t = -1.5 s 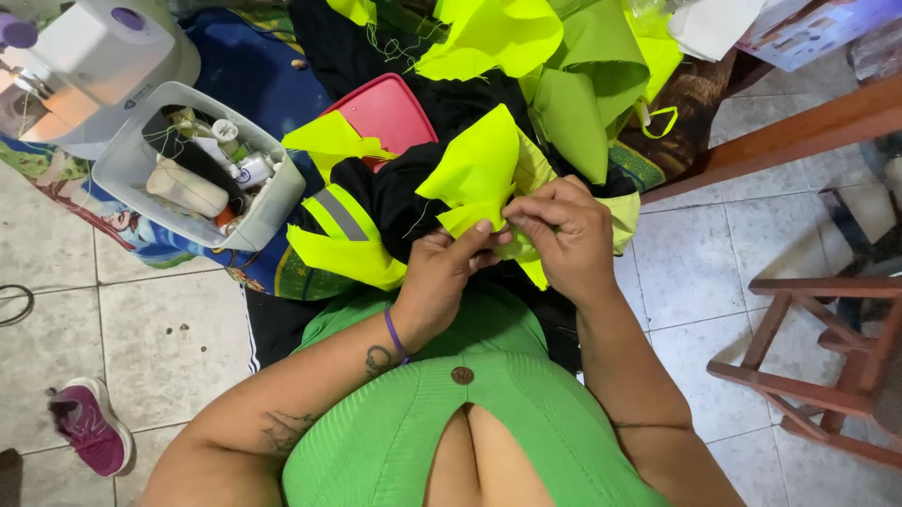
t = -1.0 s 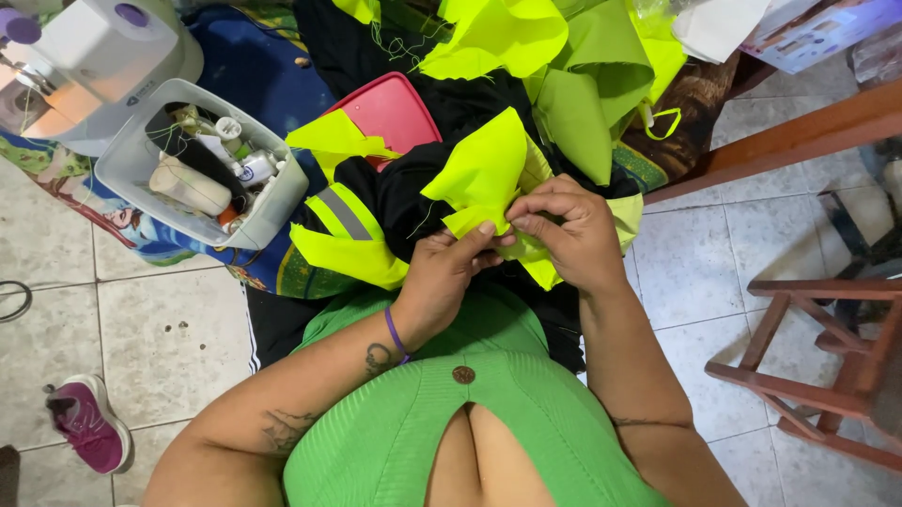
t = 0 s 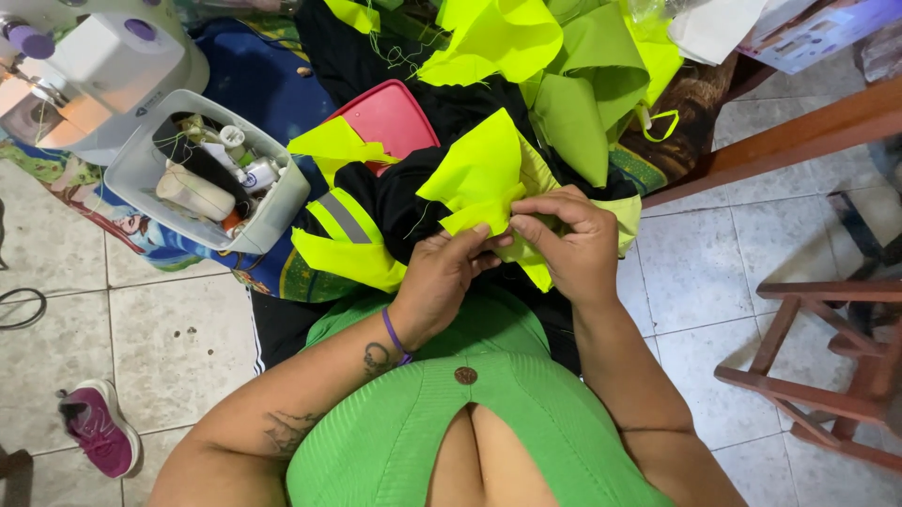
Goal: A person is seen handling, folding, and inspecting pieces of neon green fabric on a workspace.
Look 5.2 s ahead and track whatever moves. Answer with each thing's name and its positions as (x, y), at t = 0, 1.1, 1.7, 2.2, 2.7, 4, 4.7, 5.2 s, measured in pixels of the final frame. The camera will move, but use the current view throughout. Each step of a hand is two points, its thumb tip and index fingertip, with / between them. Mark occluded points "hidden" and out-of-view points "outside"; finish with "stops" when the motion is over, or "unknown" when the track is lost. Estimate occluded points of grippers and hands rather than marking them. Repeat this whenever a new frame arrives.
left hand: (487, 224)/(501, 224) (484, 226)/(498, 229) (439, 208)/(493, 200) (439, 196)/(494, 196) (460, 203)/(489, 209) (499, 243)/(497, 217) (440, 233)/(442, 205) (386, 170)/(393, 167)
right hand: (509, 220)/(514, 204) (499, 216)/(503, 203) (513, 205)/(512, 161) (503, 208)/(500, 176) (522, 210)/(528, 199) (525, 217)/(526, 200) (524, 202)/(528, 181) (512, 190)/(519, 170)

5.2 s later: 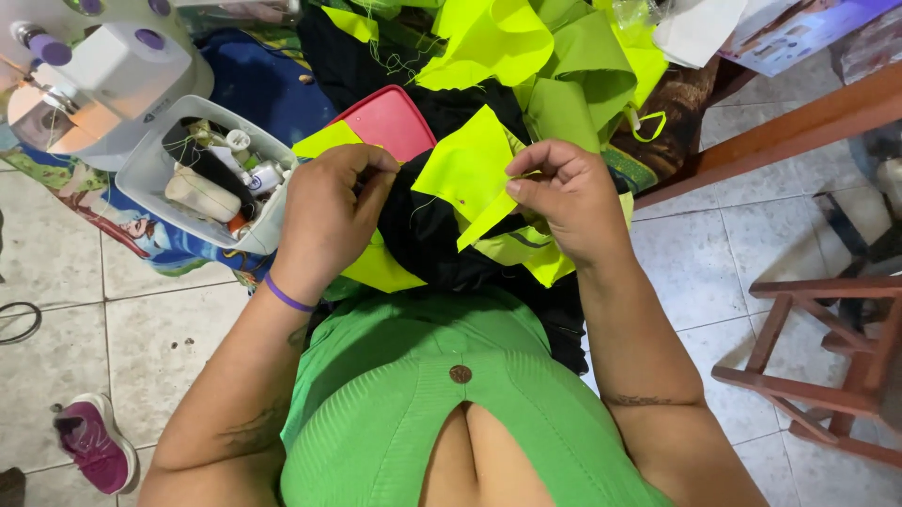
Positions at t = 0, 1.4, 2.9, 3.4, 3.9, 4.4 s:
neon yellow-green fabric panel on black garment: (472, 172) (472, 159) stops
left hand: (387, 170)/(393, 167) (431, 198)/(474, 186) (429, 233)/(453, 203) (462, 262)/(468, 206) (446, 268)/(472, 229) (446, 273)/(470, 229)
right hand: (507, 187)/(514, 169) (496, 181)/(497, 165) (474, 191)/(462, 176) (484, 197)/(479, 206) (487, 208)/(481, 212) (498, 192)/(493, 186)

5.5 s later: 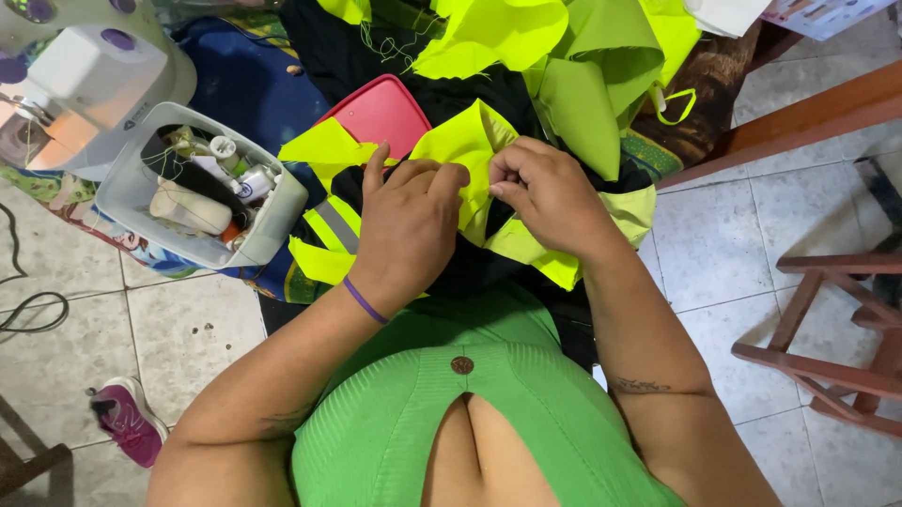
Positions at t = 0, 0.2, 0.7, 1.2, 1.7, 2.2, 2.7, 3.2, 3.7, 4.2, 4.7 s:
left hand: (455, 195)/(461, 179) (452, 194)/(458, 191) (458, 193)/(467, 193) (455, 191)/(466, 191) (458, 196)/(469, 182) (453, 194)/(463, 195) (462, 202)/(473, 194) stops
right hand: (494, 184)/(496, 182) (494, 184)/(493, 185) (488, 188)/(491, 186) (490, 178)/(497, 164) (493, 177)/(513, 157) (494, 176)/(522, 156) (490, 181)/(517, 159) (489, 186)/(512, 162) (485, 189)/(510, 169) (481, 192)/(503, 175) (478, 198)/(501, 181)

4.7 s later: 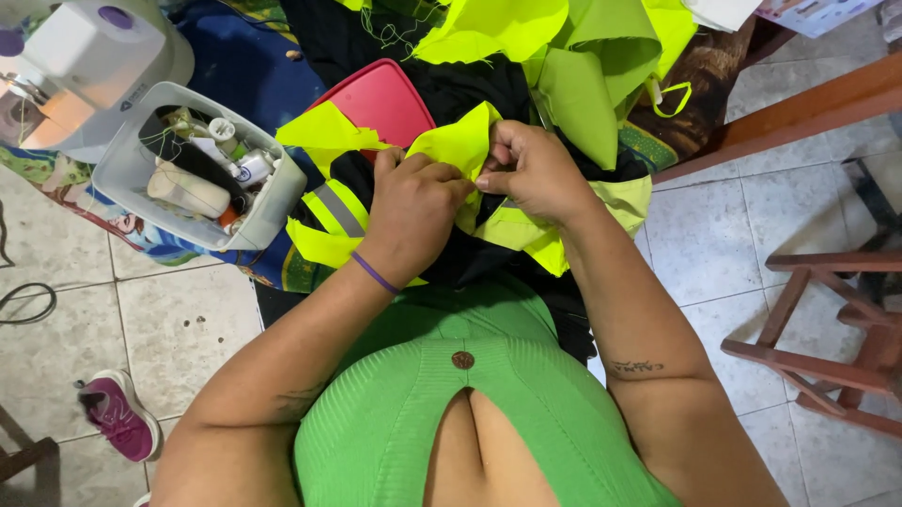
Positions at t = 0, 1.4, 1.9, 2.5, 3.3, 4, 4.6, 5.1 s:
neon yellow-green fabric panel on black garment: (459, 146) (462, 153) (463, 158) (454, 153) (479, 153) (460, 199) (491, 174) (488, 178)
left hand: (470, 188)/(474, 189) (460, 197)/(466, 189) (487, 234)/(491, 228) (477, 238)/(492, 220) (447, 119)/(430, 145) (425, 204)/(429, 226) (485, 252)/(500, 213) (484, 249)/(499, 227)
right hand: (477, 187)/(500, 169) (500, 168)/(496, 164) (513, 149)/(496, 137) (472, 130)/(480, 129) (569, 215)/(550, 226) (499, 254)/(530, 212) (553, 204)/(541, 216) (528, 216)/(522, 233)

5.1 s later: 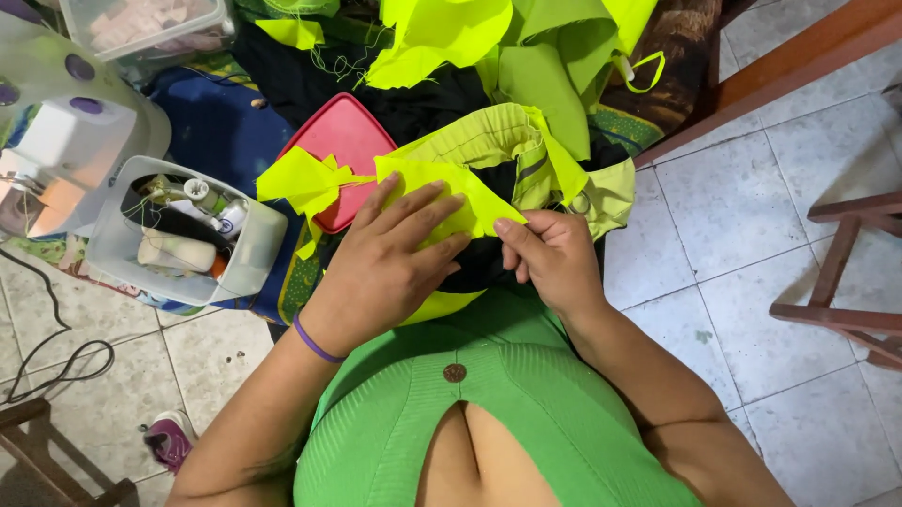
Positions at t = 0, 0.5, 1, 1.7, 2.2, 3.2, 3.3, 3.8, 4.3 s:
left hand: (456, 262)/(466, 239) (458, 263)/(467, 240) (452, 266)/(489, 222) (452, 269)/(461, 226) (450, 268)/(463, 232) (453, 269)/(459, 244) (454, 270)/(470, 234) (452, 270)/(477, 228) (458, 266)/(469, 240)
right hand: (500, 220)/(498, 238) (496, 223)/(494, 232) (492, 226)/(492, 244) (492, 233)/(501, 254) (483, 232)/(481, 234) (480, 223)/(500, 254) (480, 224)/(500, 254) (485, 226)/(502, 238) (493, 224)/(503, 220)

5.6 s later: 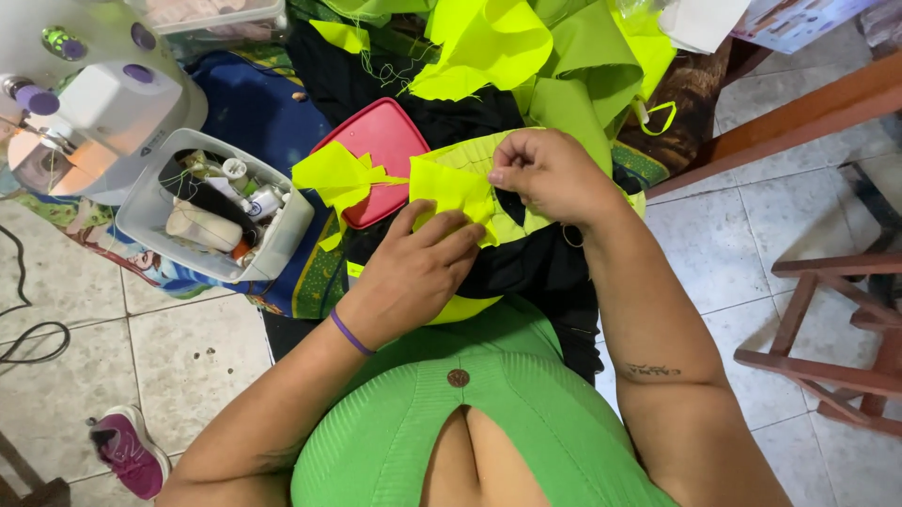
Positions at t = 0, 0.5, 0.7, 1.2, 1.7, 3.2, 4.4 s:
neon yellow-green fabric panel on black garment: (455, 192) (457, 191) (458, 190) (486, 225) (468, 220) (477, 222) (474, 216)
left hand: (474, 256)/(482, 242) (476, 256)/(483, 245) (483, 252)/(486, 246) (506, 203)/(537, 151) (476, 187)/(485, 173) (497, 178)/(495, 174) (503, 173)/(503, 162)
right hand: (494, 179)/(498, 180) (533, 184)/(545, 175) (529, 216)/(532, 202) (536, 220)/(544, 225) (553, 222)/(556, 227) (520, 236)/(525, 237) (508, 245)/(512, 254)

